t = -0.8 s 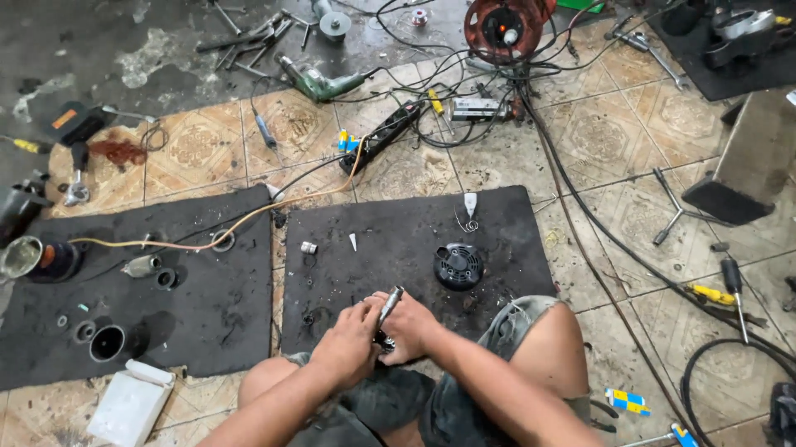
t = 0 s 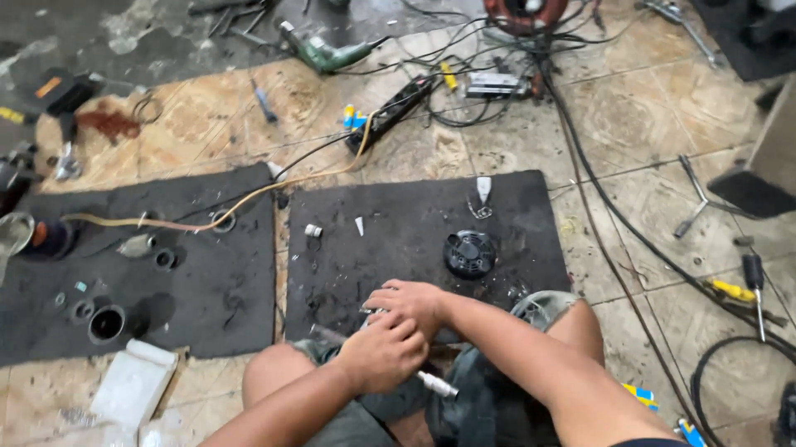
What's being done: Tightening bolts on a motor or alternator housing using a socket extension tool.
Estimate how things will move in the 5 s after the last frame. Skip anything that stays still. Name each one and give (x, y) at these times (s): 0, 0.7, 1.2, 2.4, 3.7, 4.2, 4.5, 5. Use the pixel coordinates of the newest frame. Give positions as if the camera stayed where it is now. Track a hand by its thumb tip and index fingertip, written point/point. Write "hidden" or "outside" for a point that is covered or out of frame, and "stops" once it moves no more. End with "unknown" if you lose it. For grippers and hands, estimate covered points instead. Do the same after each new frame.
metal T-handle socket wrench: (383, 360) (357, 287) (357, 298) (363, 249) (329, 277) (319, 349) (345, 308) (360, 295)
silver and black alternator housing: (392, 325) (380, 301) (383, 291) (397, 284) (399, 281) (387, 286) stops
left hand: (412, 360)/(421, 345) (359, 289)/(370, 276) (361, 286)/(363, 283) (362, 254)/(347, 239) (340, 290)/(326, 279) (337, 344)/(329, 344) (354, 315)/(345, 318) (367, 311)/(358, 311)
right hand: (402, 337)/(372, 319) (367, 316)/(382, 273) (382, 318)/(377, 272) (389, 330)/(411, 266) (436, 299)/(380, 263) (395, 323)/(398, 254) (402, 322)/(381, 260) (382, 313)/(374, 272)

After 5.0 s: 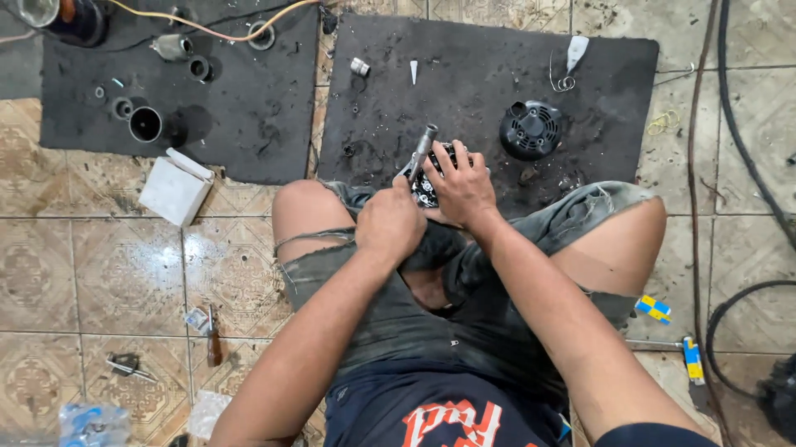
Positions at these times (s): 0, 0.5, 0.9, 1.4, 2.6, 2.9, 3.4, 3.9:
metal T-handle socket wrench: (405, 183) (425, 204) (420, 217) (394, 191) (406, 175) (405, 175) (396, 178) (409, 190)
left hand: (411, 201)/(400, 199) (423, 213)/(422, 208) (429, 214)/(430, 214) (402, 197)/(389, 200) (415, 189)/(407, 190) (426, 162)/(389, 139) (417, 129)/(411, 115) (471, 166)/(469, 157)
right hand: (425, 204)/(425, 157) (429, 203)/(414, 162) (430, 187)/(415, 170) (416, 196)/(431, 155) (429, 196)/(426, 159) (426, 188)/(427, 158) (422, 189)/(426, 159) (443, 180)/(438, 152)

